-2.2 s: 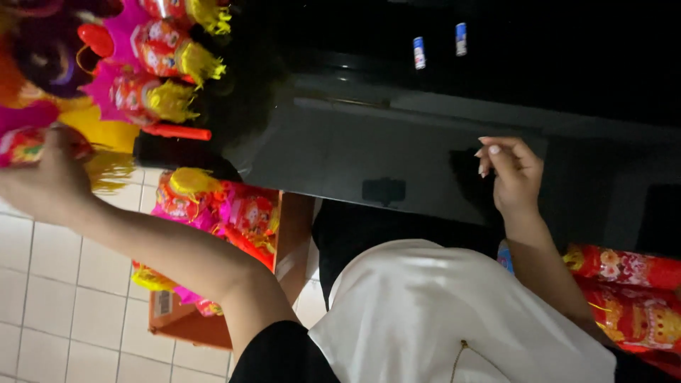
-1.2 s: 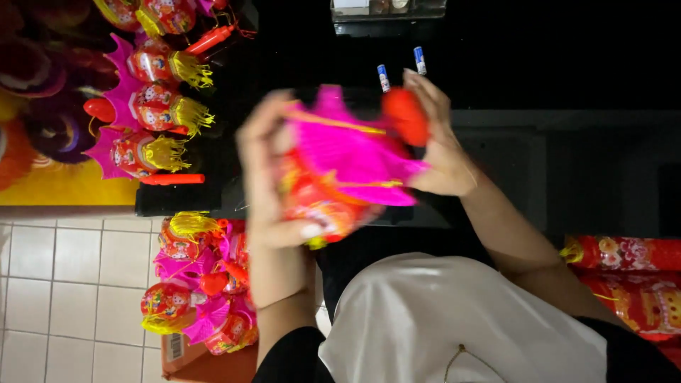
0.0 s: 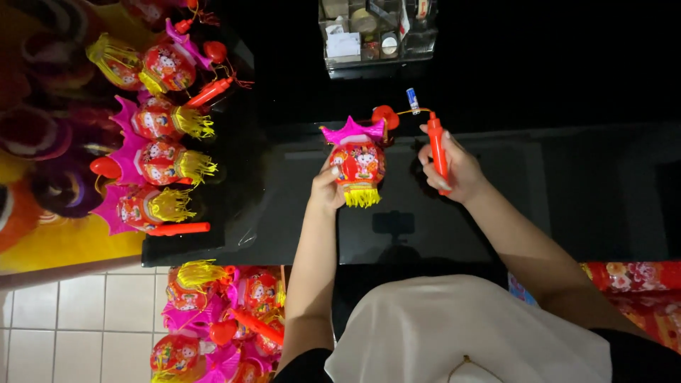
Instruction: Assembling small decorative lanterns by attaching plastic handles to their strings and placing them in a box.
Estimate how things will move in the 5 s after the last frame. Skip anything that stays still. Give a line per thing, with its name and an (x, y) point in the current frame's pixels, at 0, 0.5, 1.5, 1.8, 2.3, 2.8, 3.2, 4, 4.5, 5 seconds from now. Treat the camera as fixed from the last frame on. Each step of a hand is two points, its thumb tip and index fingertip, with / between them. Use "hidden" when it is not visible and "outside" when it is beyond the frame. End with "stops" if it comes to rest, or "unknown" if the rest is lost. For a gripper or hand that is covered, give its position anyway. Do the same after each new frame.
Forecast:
red lantern with pink top and yellow tassel: (358, 164) (362, 165) (373, 169) (375, 175) (369, 178) (368, 178) (365, 176) (363, 169) (364, 171) (363, 165)
left hand: (343, 170)/(349, 141) (348, 173)/(352, 138) (361, 182)/(363, 141) (358, 171)/(366, 140) (359, 173)/(367, 141) (358, 170)/(368, 143) (353, 168)/(362, 138) (347, 163)/(352, 134) (349, 164)/(353, 136) (346, 158)/(348, 137)
right hand: (444, 132)/(419, 129) (434, 142)/(418, 143) (441, 141)/(425, 143) (438, 144)/(426, 140) (434, 148)/(417, 142) (433, 147)/(417, 145) (432, 150)/(417, 145) (442, 144)/(425, 146) stops

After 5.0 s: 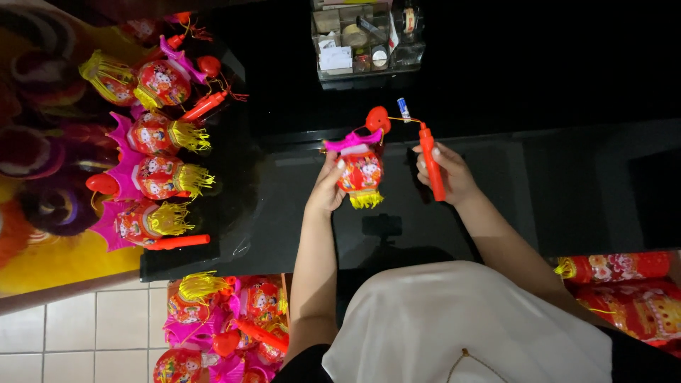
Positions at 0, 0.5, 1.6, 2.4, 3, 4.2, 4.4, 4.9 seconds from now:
red lantern with pink top and yellow tassel: (360, 171) (378, 174) (410, 180) (361, 195) (328, 187) stops
red plastic tube handle: (432, 165) (422, 181) (432, 144) (445, 176) (426, 178) (409, 158) stops
left hand: (343, 165)/(344, 144) (349, 170)/(381, 166) (401, 190)/(412, 179) (367, 200)/(344, 182) (418, 192)/(412, 181) (385, 153)/(389, 139) stops
right hand: (432, 150)/(415, 149) (436, 168)/(418, 169) (434, 186)/(427, 172) (441, 161)/(426, 156) (428, 172)/(417, 163) (427, 167)/(428, 157) (427, 171)/(430, 151) (431, 166)/(425, 158)

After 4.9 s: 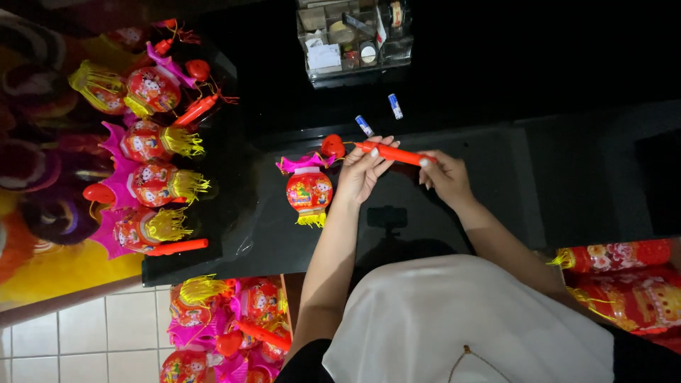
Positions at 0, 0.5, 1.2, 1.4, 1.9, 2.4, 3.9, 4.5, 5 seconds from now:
red plastic tube handle: (398, 155) (401, 153) (400, 154) (408, 151) (363, 155) (357, 158) (373, 165) stops
blue and white battery: (395, 106) (395, 106) (395, 106) (395, 106) (395, 106) (395, 106) (395, 106) (394, 109) (392, 121)
left hand: (378, 151)/(381, 136) (377, 149)/(381, 135) (378, 151)/(381, 136) (362, 143)/(366, 131) (352, 148)/(361, 147) (342, 145)/(372, 152) (365, 151)/(369, 154) stops
right hand: (423, 162)/(417, 155) (418, 163)/(417, 148) (423, 160)/(415, 149) (420, 163)/(422, 147) (391, 159)/(387, 146) (369, 130)/(354, 115) (382, 132)/(380, 139) (399, 120)/(395, 106) (388, 126)/(390, 117)

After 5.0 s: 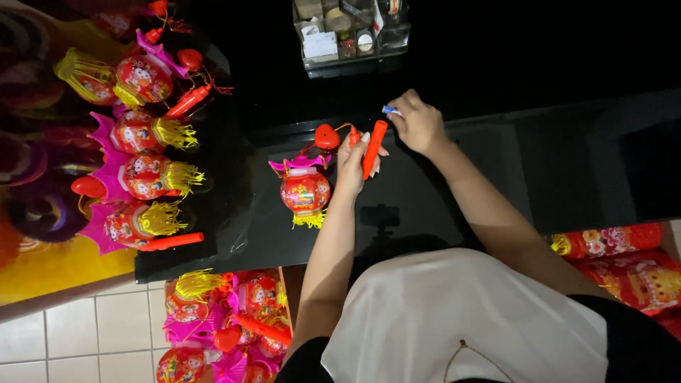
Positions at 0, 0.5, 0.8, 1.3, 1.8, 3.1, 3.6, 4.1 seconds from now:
red plastic tube handle: (373, 149) (374, 149) (377, 152) (377, 153) (383, 156) (398, 123) (389, 140) (394, 138)
blue and white battery: (393, 111) (404, 120) (405, 121) (402, 119) (407, 131) hidden hidden hidden
left hand: (366, 136)/(368, 140) (367, 136)/(370, 140) (371, 139)/(373, 143) (367, 139)/(373, 146) (372, 141)/(376, 154) (369, 108)/(380, 103) (357, 113)/(364, 105) (375, 118)/(373, 115)
right hand: (389, 116)/(391, 106) (408, 118)/(400, 101) (407, 124)/(404, 94) (401, 123)/(407, 99) (403, 130)/(399, 126) (400, 132)/(401, 113) (389, 146)/(388, 131) (394, 145)/(393, 133)

